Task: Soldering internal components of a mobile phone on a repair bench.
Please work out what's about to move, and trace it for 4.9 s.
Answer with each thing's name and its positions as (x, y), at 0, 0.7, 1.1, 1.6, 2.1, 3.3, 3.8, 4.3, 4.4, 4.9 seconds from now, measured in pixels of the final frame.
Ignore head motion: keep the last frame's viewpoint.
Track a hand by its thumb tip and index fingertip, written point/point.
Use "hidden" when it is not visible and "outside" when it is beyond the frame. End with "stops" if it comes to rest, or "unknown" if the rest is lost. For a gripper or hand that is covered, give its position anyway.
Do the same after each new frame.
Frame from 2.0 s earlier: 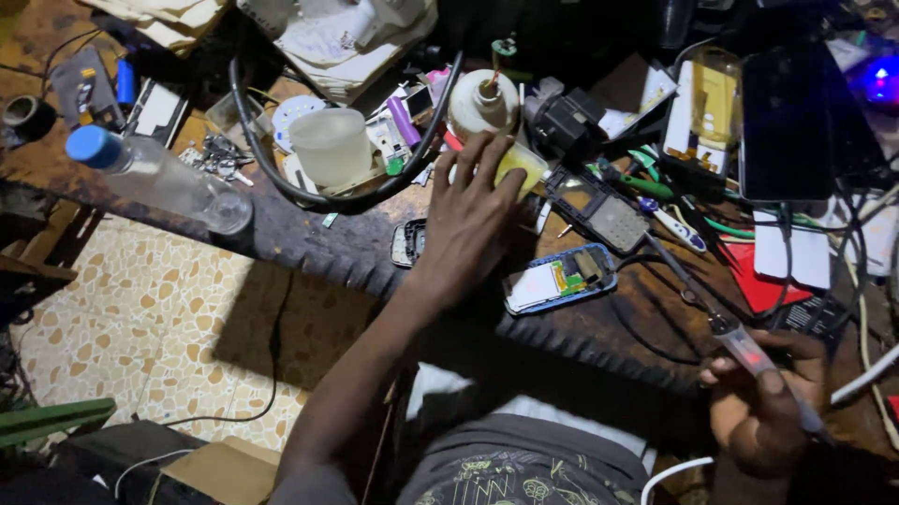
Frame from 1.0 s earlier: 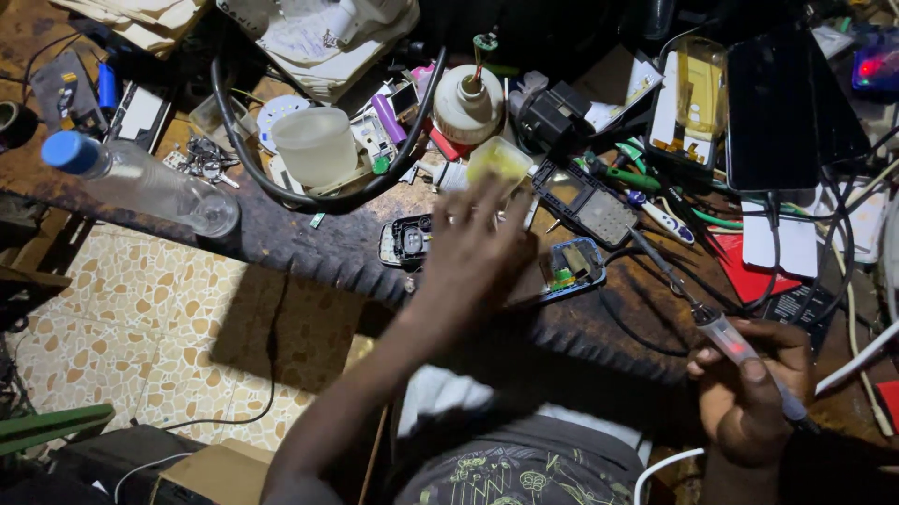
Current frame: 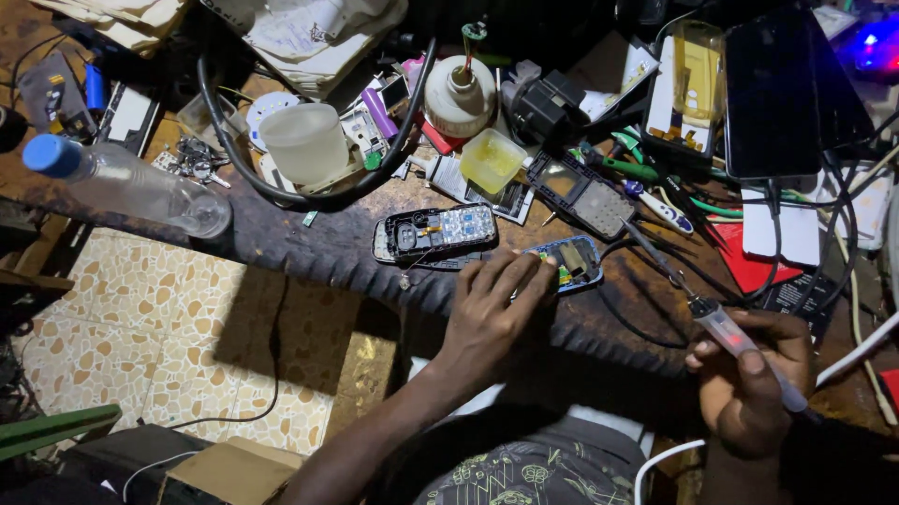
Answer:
soldering iron with translucent handle: (719, 324) (718, 324) (720, 326) (720, 329) (716, 329) (704, 340) (665, 365) (647, 362) stops
left hand: (533, 300)/(548, 259) (539, 297)/(550, 270) (536, 297)/(550, 261) (546, 312)/(527, 254) (327, 293)/(296, 256) (534, 297)/(510, 259) (541, 294)/(514, 245) (538, 290)/(517, 247) stops
right hand: (748, 354)/(746, 323) (749, 354)/(748, 322) (748, 357)/(750, 323) (749, 360)/(750, 327) (743, 361)/(745, 326) (720, 359)/(730, 336) (659, 388)/(693, 361) (643, 377)/(660, 352) (638, 377)/(654, 352) (634, 373)/(649, 350)

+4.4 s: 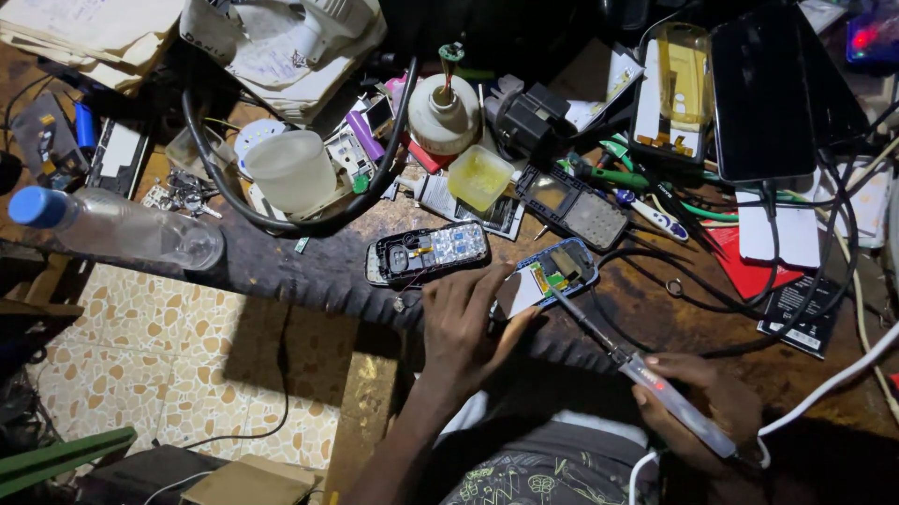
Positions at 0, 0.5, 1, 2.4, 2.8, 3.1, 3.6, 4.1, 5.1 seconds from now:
opened blue phone with green circuit board: (548, 278) (544, 275) (542, 275) (541, 271) (542, 270) (539, 268) (540, 269) (542, 266) (534, 263)

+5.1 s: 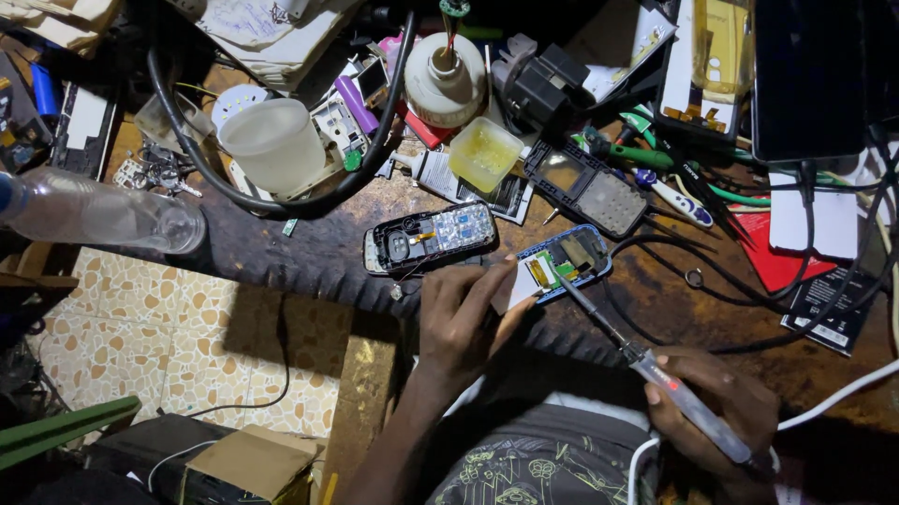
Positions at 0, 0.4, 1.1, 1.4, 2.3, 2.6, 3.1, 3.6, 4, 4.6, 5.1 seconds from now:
soldering iron with translucent handle: (656, 373) (655, 374) (661, 374) (661, 374) (696, 367) (670, 366) stops
right hand: (651, 391)/(664, 363) (651, 388)/(664, 363) (657, 390)/(670, 363) (656, 392)/(669, 364) (684, 368)/(719, 351) (656, 370)/(680, 343) (646, 373)/(670, 357) (648, 369)/(668, 357) (654, 373)/(671, 359) (652, 369)/(672, 357) (651, 365)/(670, 352)

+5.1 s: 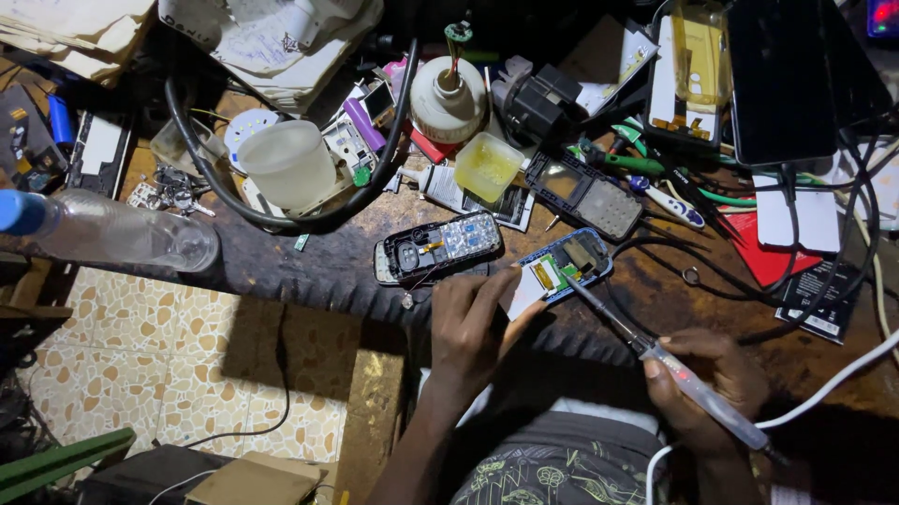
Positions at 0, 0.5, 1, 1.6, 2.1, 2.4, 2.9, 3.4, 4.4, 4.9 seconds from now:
soldering iron with translucent handle: (664, 362) (661, 360) (663, 361) (663, 363) (668, 364) (669, 364) (687, 363) stops
right hand: (652, 359)/(669, 346) (651, 359)/(667, 346) (651, 360)/(668, 347) (651, 360)/(666, 349) (658, 363)/(673, 350) (657, 362)/(674, 349) (672, 369)/(698, 348) (673, 364)/(691, 347) stops

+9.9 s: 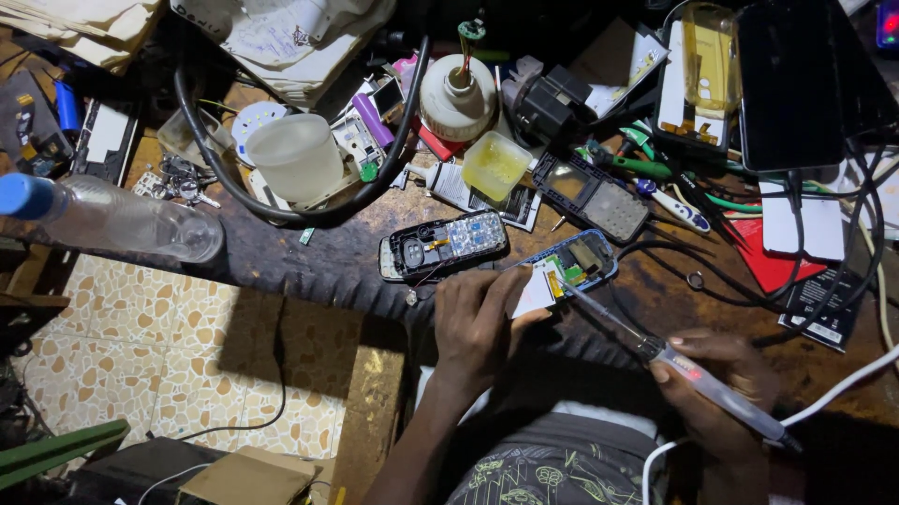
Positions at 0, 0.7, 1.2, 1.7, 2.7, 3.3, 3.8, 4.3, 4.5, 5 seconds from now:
soldering iron with translucent handle: (674, 361) (680, 369) (690, 368) (689, 368) (679, 373) (689, 375) stops
small white-backed LCD screen with ribbon cable: (532, 290) (531, 290) (531, 291) (531, 290) (523, 307) (529, 311) stops
left hand: (545, 313)/(520, 273) (544, 315)/(520, 271) (544, 313)/(519, 272) (543, 314)/(519, 271) (507, 310)/(527, 305) (515, 321)/(533, 306) (518, 324)/(535, 308) stops
right hand: (659, 370)/(682, 351) (665, 372)/(685, 358) (676, 371)/(695, 356) (677, 374)/(693, 355) (683, 353)/(684, 341) (677, 377)/(688, 352) (688, 384)/(702, 356) (674, 376)/(685, 351) (679, 383)/(694, 356) (677, 384)/(674, 373)

